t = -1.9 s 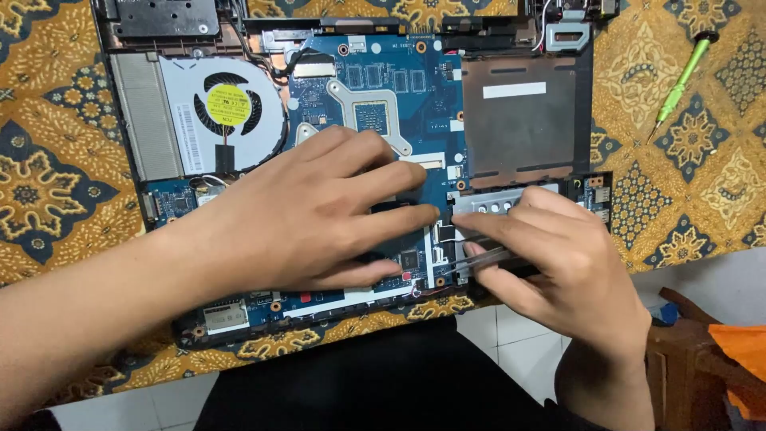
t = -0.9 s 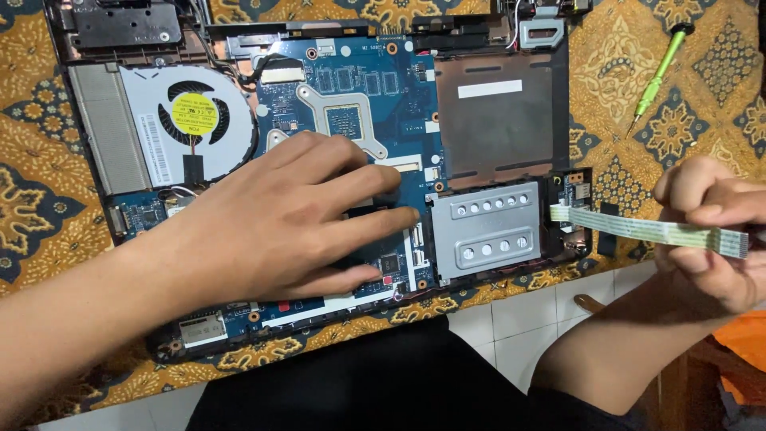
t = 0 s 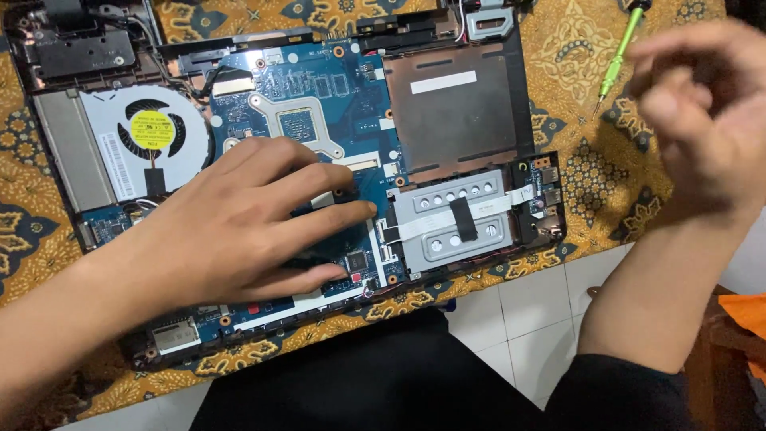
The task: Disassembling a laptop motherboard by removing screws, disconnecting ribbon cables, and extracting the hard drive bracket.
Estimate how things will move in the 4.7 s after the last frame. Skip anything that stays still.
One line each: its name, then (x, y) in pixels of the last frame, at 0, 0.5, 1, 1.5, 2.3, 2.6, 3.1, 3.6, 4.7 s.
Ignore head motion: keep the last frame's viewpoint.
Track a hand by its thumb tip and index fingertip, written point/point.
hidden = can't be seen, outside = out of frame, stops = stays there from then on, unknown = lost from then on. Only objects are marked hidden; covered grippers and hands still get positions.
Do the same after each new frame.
green screwdriver: (619, 57) (619, 57) (618, 60) (670, 23) (655, 213) (644, 220) (639, 222) (644, 215) (588, 220)
metal tweezers: hidden outside (635, 1) stops
right hand: (651, 96)/(639, 50) (638, 0)/outside (642, 11)/outside (663, 44)/outside (651, 219)/(750, 220) (637, 226)/(727, 236) (596, 202)/(709, 236) (591, 205)/(711, 216) (561, 222)/(554, 198)

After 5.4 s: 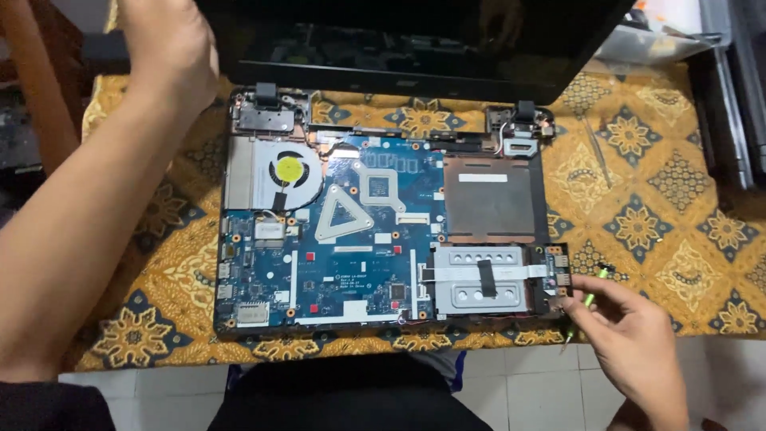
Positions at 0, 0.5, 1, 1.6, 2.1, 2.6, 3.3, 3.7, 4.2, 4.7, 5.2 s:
opened Acer laptop: (378, 187) (390, 174) (376, 181) (373, 178) (390, 175) stops
green screwdriver: (588, 300) (604, 308) (592, 296) (673, 233) (671, 271) (643, 272) (629, 282) (629, 279) (614, 277) (616, 274) (611, 279)
right hand: (567, 300)/(569, 282) (579, 308)/(583, 285) (572, 296)/(568, 277) (657, 242)/(699, 193) (636, 277)/(727, 264) (615, 282)/(688, 265) (591, 281)/(677, 279) (589, 286)/(673, 271) (593, 293)/(648, 275) (594, 292)/(655, 265) (583, 290)/(649, 276)

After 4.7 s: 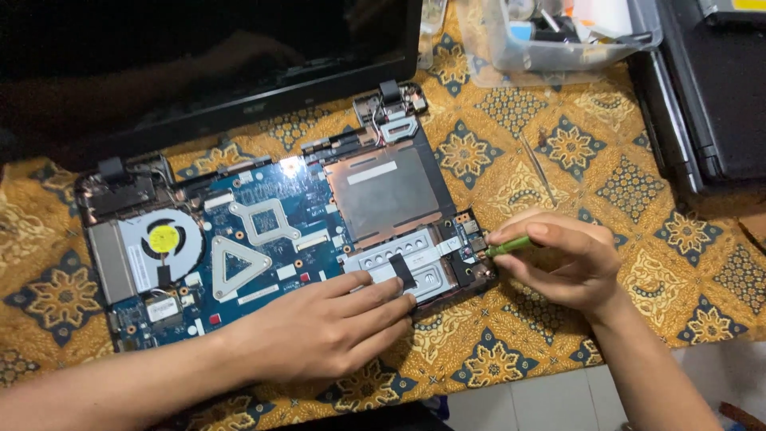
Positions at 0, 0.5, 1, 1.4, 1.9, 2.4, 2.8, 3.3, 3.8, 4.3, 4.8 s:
right hand: (501, 265)/(529, 229) (491, 266)/(526, 243) (500, 262)/(525, 236) (496, 261)/(524, 239) (510, 256)/(527, 239) (499, 265)/(526, 249) (502, 266)/(532, 256) (510, 251)/(537, 248) (492, 259)/(531, 249) (493, 262)/(535, 242) (497, 264)/(533, 246)

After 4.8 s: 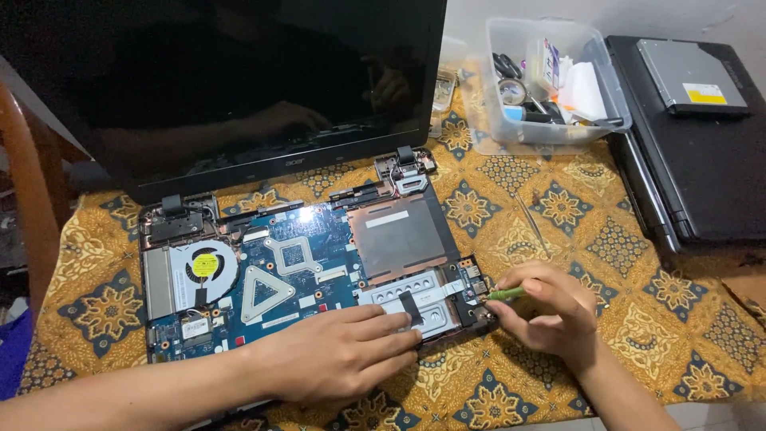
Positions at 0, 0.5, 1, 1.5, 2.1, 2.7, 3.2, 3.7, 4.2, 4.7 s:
green screwdriver: (506, 293) (511, 290) (512, 281) (521, 275) (521, 275) (521, 274) (521, 275) (519, 276) (521, 276) (545, 219)
right hand: (497, 304)/(527, 284) (500, 301)/(527, 282) (510, 296)/(529, 265) (510, 286)/(540, 253) (508, 285)/(535, 253) (508, 284)/(537, 252) (508, 286)/(537, 254) (508, 287)/(535, 256) (509, 286)/(537, 254) (531, 227)/(572, 194)

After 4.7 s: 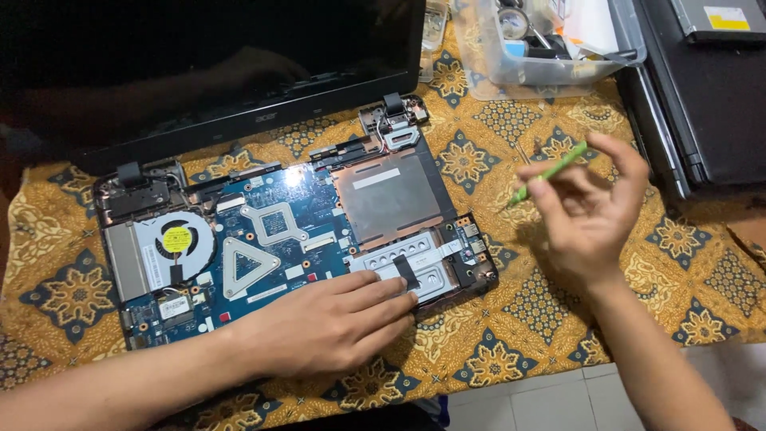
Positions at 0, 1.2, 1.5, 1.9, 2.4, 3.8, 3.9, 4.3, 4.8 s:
green screwdriver: (551, 171) (508, 244) (500, 241) (488, 234) (485, 229) (485, 95) (474, 58) (443, 61) (522, 157)
small clear screw box: (426, 69) (426, 69) (426, 69) (426, 69) (426, 69) (426, 69) (426, 69) (426, 80) (487, 158)
left hand: (376, 334)/(409, 317) (375, 290)/(387, 259) (375, 291)/(385, 260) (373, 292)/(384, 260) (373, 294)/(384, 260) (426, 163)/(432, 162) (409, 146)/(408, 151) (383, 129)/(382, 132) (456, 138)/(450, 141)
right hand: (534, 181)/(583, 141) (487, 277)/(485, 261) (483, 272)/(483, 254) (485, 259)/(486, 252) (486, 263)/(486, 253) (457, 120)/(455, 113) (446, 92)/(447, 72) (433, 90)/(434, 80) (504, 178)/(505, 164)

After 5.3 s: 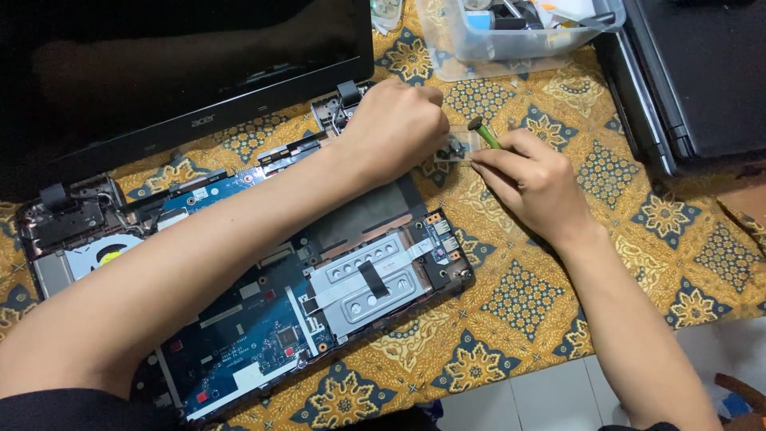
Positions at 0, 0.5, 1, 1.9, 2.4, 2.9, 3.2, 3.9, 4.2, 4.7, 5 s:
green screwdriver: (494, 142) (532, 121) (513, 216) (535, 289) stops
metal tweezers: (503, 158) (503, 158) (503, 158) (507, 207) (485, 190) (482, 196) (481, 191) (469, 187) (469, 186) (464, 197) (470, 184)
white ribbon cable: (371, 275) (371, 275) (393, 260) (395, 259) stops
left hand: (432, 122)/(418, 136) (396, 209)/(392, 206) (398, 285)/(390, 244) (408, 271)/(403, 249) stops
right hand: (475, 167)/(474, 153) (515, 155)/(502, 143) (516, 217)/(507, 197) (501, 220)/(499, 207) (491, 193)/(483, 191) (495, 199)/(482, 200) (491, 194)/(482, 194) (476, 182)/(465, 186) (468, 186)/(466, 186) (461, 200)/(460, 190) (466, 182)/(460, 187)

